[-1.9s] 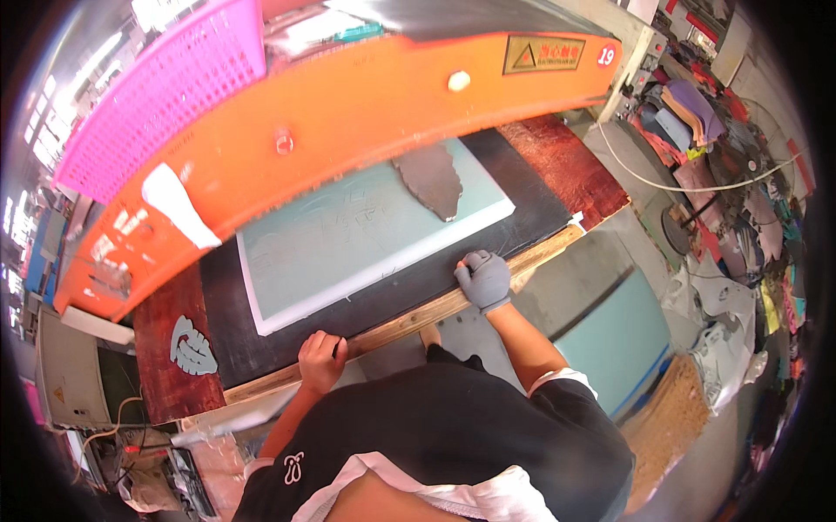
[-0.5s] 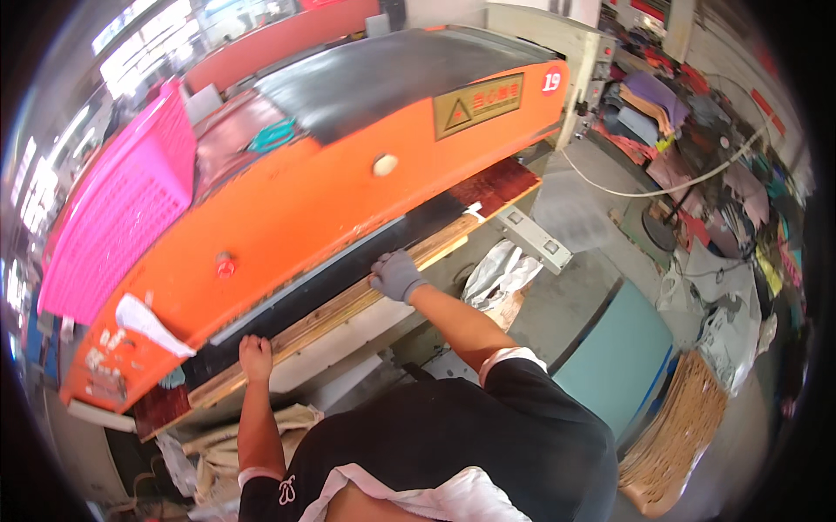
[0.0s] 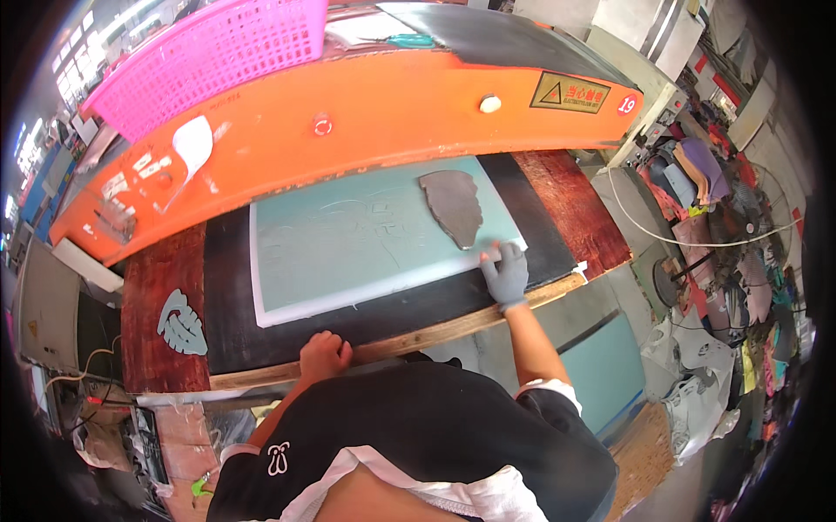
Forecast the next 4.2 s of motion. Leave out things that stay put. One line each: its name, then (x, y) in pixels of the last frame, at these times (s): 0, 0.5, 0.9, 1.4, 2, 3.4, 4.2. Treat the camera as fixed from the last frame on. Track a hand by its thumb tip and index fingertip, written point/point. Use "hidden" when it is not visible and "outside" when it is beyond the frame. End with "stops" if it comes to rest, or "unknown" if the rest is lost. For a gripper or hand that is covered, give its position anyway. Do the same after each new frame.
grey metal cutting die: (452, 205) (476, 266) (540, 271) (580, 286) stops
large teal sheet: (372, 239) (372, 239) (372, 239) (389, 280) (381, 279) (366, 310) (359, 326)
red wooden sliding table with black mat: (379, 268) (378, 295) stops
bunch of teal cut-out pieces: hidden hidden hidden hidden hidden (304, 382) (337, 217)
left hand: (346, 344)/(336, 350) (387, 390)/(380, 366) (387, 391)/(378, 363) (304, 380)/(277, 365) (294, 369)/(286, 373) (312, 415)/(333, 402) (319, 418)/(341, 424)
right hand: (479, 257)/(491, 246) (466, 286)/(492, 251) (536, 262)/(539, 248) (538, 292)/(546, 281) (539, 291)/(548, 291) (324, 418)/(310, 394) (348, 169)/(346, 171)

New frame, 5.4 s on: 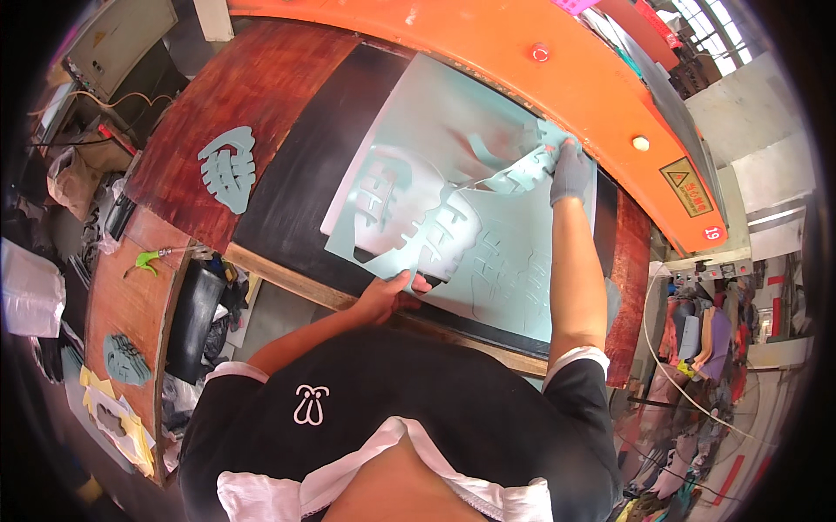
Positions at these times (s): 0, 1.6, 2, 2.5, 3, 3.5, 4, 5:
large teal sheet: (470, 202) (493, 214) (512, 219) (505, 223) (490, 214) stops
bunch of teal cut-out pieces: (525, 163) (606, 154) (544, 279) (553, 255) (642, 187) (529, 288) (372, 217) (228, 162)
left hand: (408, 273)/(421, 277) (434, 292)/(445, 297) (507, 313)/(511, 311) (503, 314)/(508, 311) (512, 342)/(515, 342) (536, 297)/(529, 256) (332, 247)/(306, 220) (301, 263)/(295, 240)
right hand: (566, 143)/(557, 153) (649, 157)/(636, 150) (532, 321)/(538, 306) (586, 246)/(580, 244) (668, 186)/(657, 179) (575, 265)/(553, 260) (372, 183)/(360, 162) (456, 226)/(466, 209)

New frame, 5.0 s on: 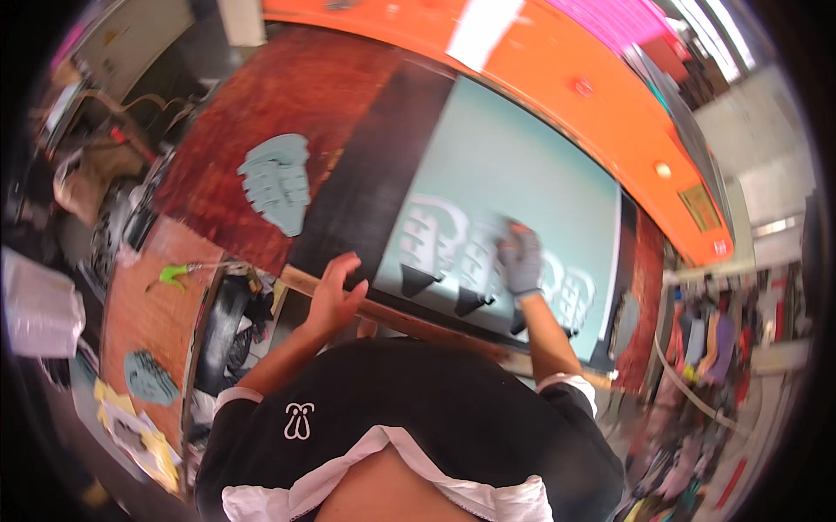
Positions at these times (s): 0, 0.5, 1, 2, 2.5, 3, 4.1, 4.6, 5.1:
grey metal cutting die: (624, 324) (624, 324) (624, 324) (624, 324) (625, 324) (620, 316) (457, 211) stops
large teal sheet: (512, 202) (539, 228) (529, 267) (521, 246) (516, 249) (513, 254) (512, 235) stops
left hand: (362, 285)/(355, 263) (382, 258)/(380, 257) (341, 324)/(339, 322) (372, 222)/(363, 220) (371, 218)/(360, 213) (364, 261)/(362, 241) (389, 268)/(392, 253) (431, 176)/(429, 156) (425, 166)/(424, 157)
right hand: (504, 249)/(514, 233) (593, 336)/(587, 340) (568, 385)/(565, 391) (587, 329)/(582, 334) (604, 329)/(609, 334) (609, 315)/(627, 306) (448, 224)/(478, 201) (445, 274)/(475, 233) (449, 276)/(470, 239)

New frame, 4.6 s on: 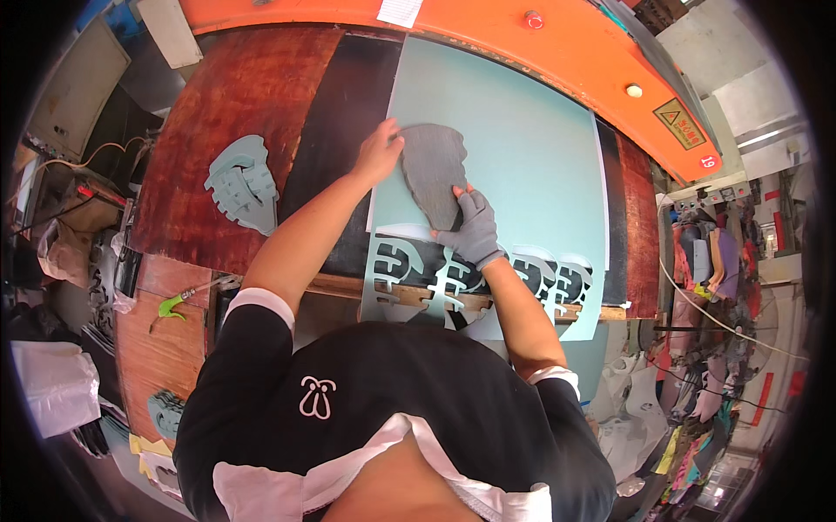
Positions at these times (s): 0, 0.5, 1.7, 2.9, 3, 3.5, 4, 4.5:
grey metal cutting die: (434, 170) (429, 170) (404, 168) (404, 168) (404, 168) (404, 168) (383, 227) (425, 291)
large teal sheet: (496, 176) (496, 176) (496, 176) (470, 254) (472, 258) (472, 282) (448, 369) (448, 369)
red wooden sliding table with black mat: (457, 176) (457, 176) (455, 189) (448, 224) (446, 227) (450, 248) (429, 327) (417, 368)
left hand: (399, 140)/(393, 121) (391, 131)/(387, 123) (346, 261)/(346, 261) (324, 219)/(314, 231) (326, 219)/(315, 228) (340, 273)/(327, 283) (344, 365)/(334, 356) (354, 391)/(359, 378)
right hand: (435, 235)/(457, 187) (440, 236)/(453, 194) (544, 282)/(559, 277) (584, 249)/(583, 249) (584, 250)/(583, 249) (584, 285)/(584, 283) (377, 317)/(402, 274) (412, 363)/(425, 323)

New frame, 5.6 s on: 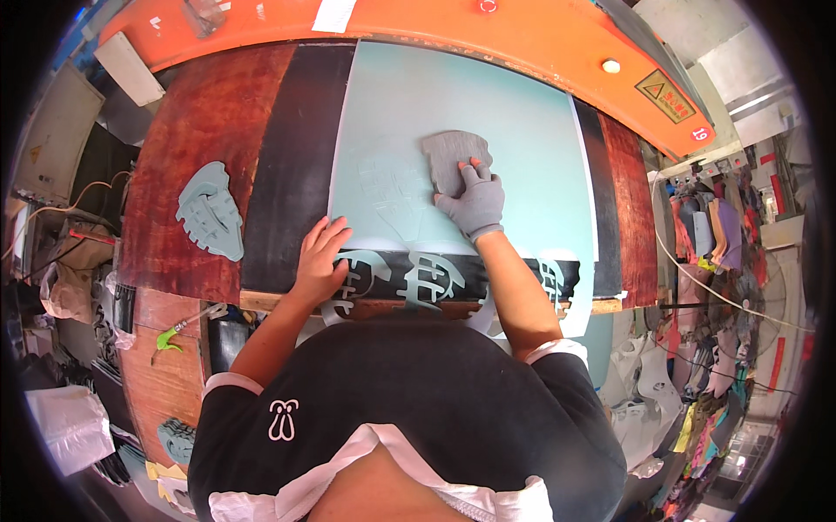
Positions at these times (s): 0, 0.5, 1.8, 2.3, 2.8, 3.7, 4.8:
grey metal cutting die: (456, 166) (458, 173) (458, 173) (458, 173) (458, 173) (509, 163) (514, 183)
large teal sheet: (460, 170) (460, 170) (466, 92) (465, 97) (467, 179) stops
red wooden sliding table with black mat: (425, 183) (431, 184) (473, 82) (471, 87) (470, 117) (473, 190) (473, 190)
left hand: (342, 261)/(347, 232) (323, 285)/(315, 270) (325, 71)/(318, 78) (335, 72)/(325, 82) (324, 165)/(315, 176) (313, 273)/(306, 288) (312, 279)/(306, 294)
right hand: (440, 198)/(464, 166) (536, 274)/(547, 266) (565, 125)/(566, 131) (565, 128)/(568, 137) (570, 175)/(585, 171) (495, 171)/(515, 147) (548, 221)/(559, 210)

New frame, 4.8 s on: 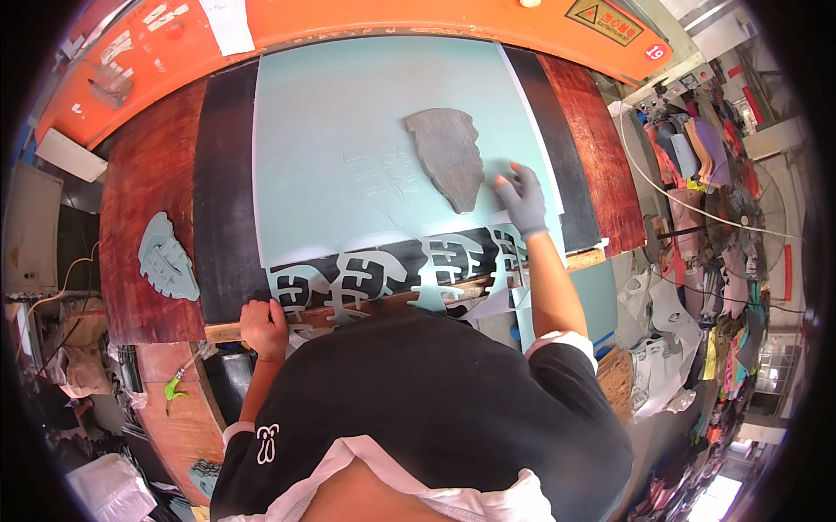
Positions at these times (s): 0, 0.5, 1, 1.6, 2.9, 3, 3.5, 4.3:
grey metal cutting die: (447, 155) (447, 155) (447, 155) hidden (464, 274) (462, 273) (505, 313) (528, 301)
large teal sheet: (392, 170) (392, 170) (407, 206) (408, 265) (440, 351) stops
red wooden sliding table with black mat: (385, 189) (400, 186) (419, 234) (418, 271) (434, 366) (438, 369) (446, 375) (446, 375)
left hand: (272, 301)/(272, 317) (267, 294)/(266, 311) (260, 282)/(259, 295) (256, 303)/(256, 311) (327, 423)/(327, 429) (330, 428)/(330, 434) (337, 449)/(339, 455) (339, 453)/(341, 459)
right hand: (498, 183)/(510, 168) (549, 241)/(557, 238) (542, 203)/(547, 195) (545, 220)/(545, 220) (467, 320)/(495, 277) (452, 322)/(481, 275) (508, 339)/(513, 299) (513, 328)/(532, 291)

